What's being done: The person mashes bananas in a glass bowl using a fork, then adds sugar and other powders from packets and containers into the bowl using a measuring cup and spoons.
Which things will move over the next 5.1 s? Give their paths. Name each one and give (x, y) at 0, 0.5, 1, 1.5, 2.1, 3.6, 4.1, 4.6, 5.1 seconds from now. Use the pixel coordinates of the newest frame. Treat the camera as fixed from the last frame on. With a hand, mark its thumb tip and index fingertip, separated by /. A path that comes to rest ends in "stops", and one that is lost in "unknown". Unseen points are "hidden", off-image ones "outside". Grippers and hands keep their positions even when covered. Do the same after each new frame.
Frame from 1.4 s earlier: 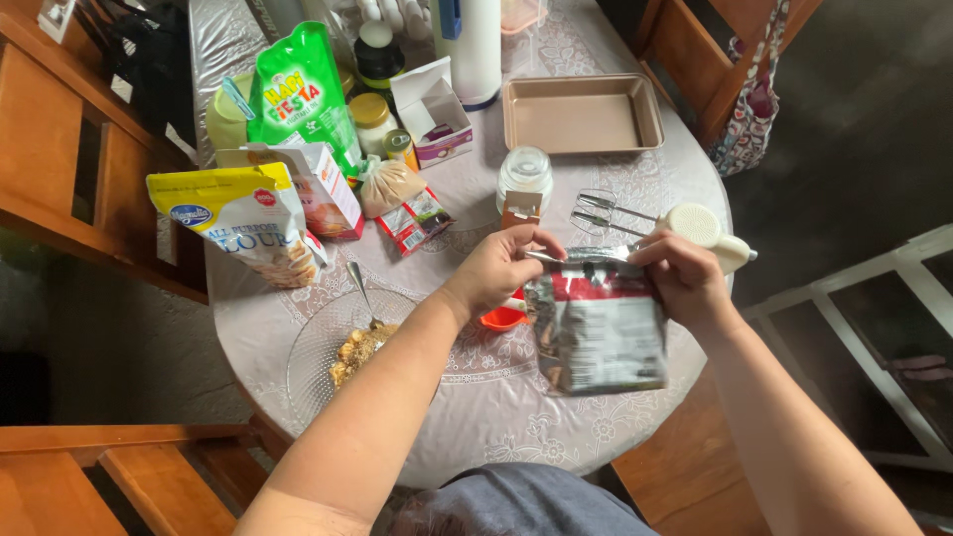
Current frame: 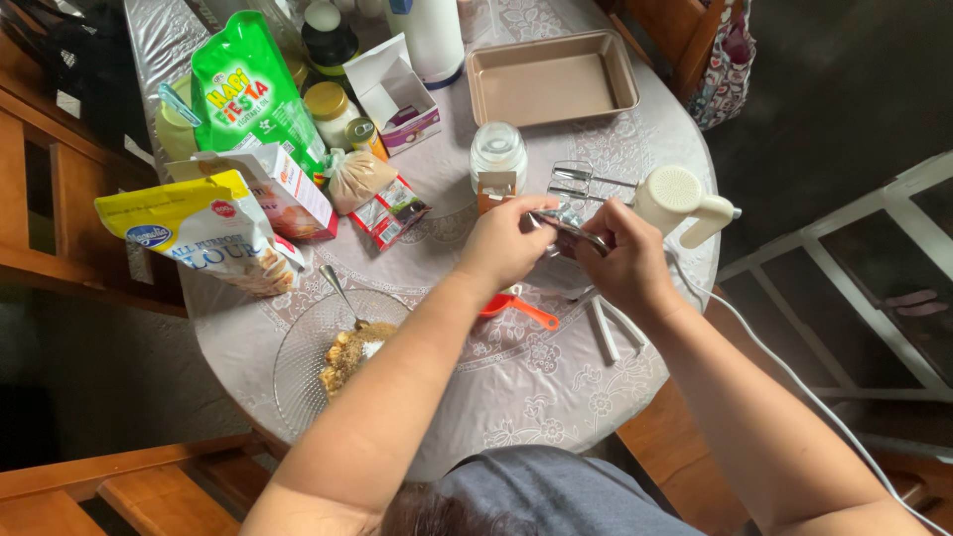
silver foil pouch with red label: (566, 253) (558, 242) (553, 248) (561, 285) (553, 310) (579, 329) (574, 332) (564, 324) (451, 232)
white bag clip: (614, 325) (614, 325) (614, 325) (614, 325) (609, 311) (593, 292) (587, 281) (565, 278) hidden
left hand: (540, 223)/(551, 198) (560, 220)/(532, 214) (550, 215)/(526, 220) (574, 269)/(552, 253) (554, 285)/(559, 275) (562, 319)/(583, 285) (561, 288)/(571, 262) (549, 270)/(557, 242) (414, 279)/(364, 223)
right hand: (584, 240)/(594, 236) (577, 219)/(596, 217) (565, 258)/(559, 214) (561, 249)/(585, 245) (600, 327)/(610, 296) (619, 295)/(620, 266) (624, 295)/(633, 277) (586, 298)/(609, 289) (478, 215)/(459, 177)

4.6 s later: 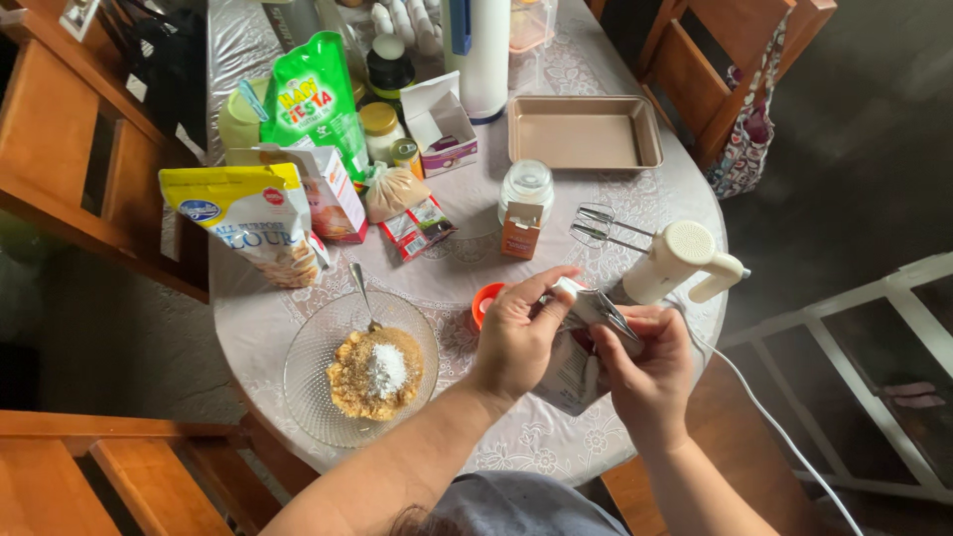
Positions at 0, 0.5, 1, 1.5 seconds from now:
silver foil pouch with red label: (578, 354) (483, 253) (461, 167) (479, 159)
left hand: (571, 300)/(581, 275) (449, 287)/(414, 229) (384, 313)/(374, 285) (411, 291)/(403, 271)
right hand: (602, 331)/(625, 326) (511, 241)/(501, 203) (473, 141)/(458, 133) (382, 149)/(375, 126)

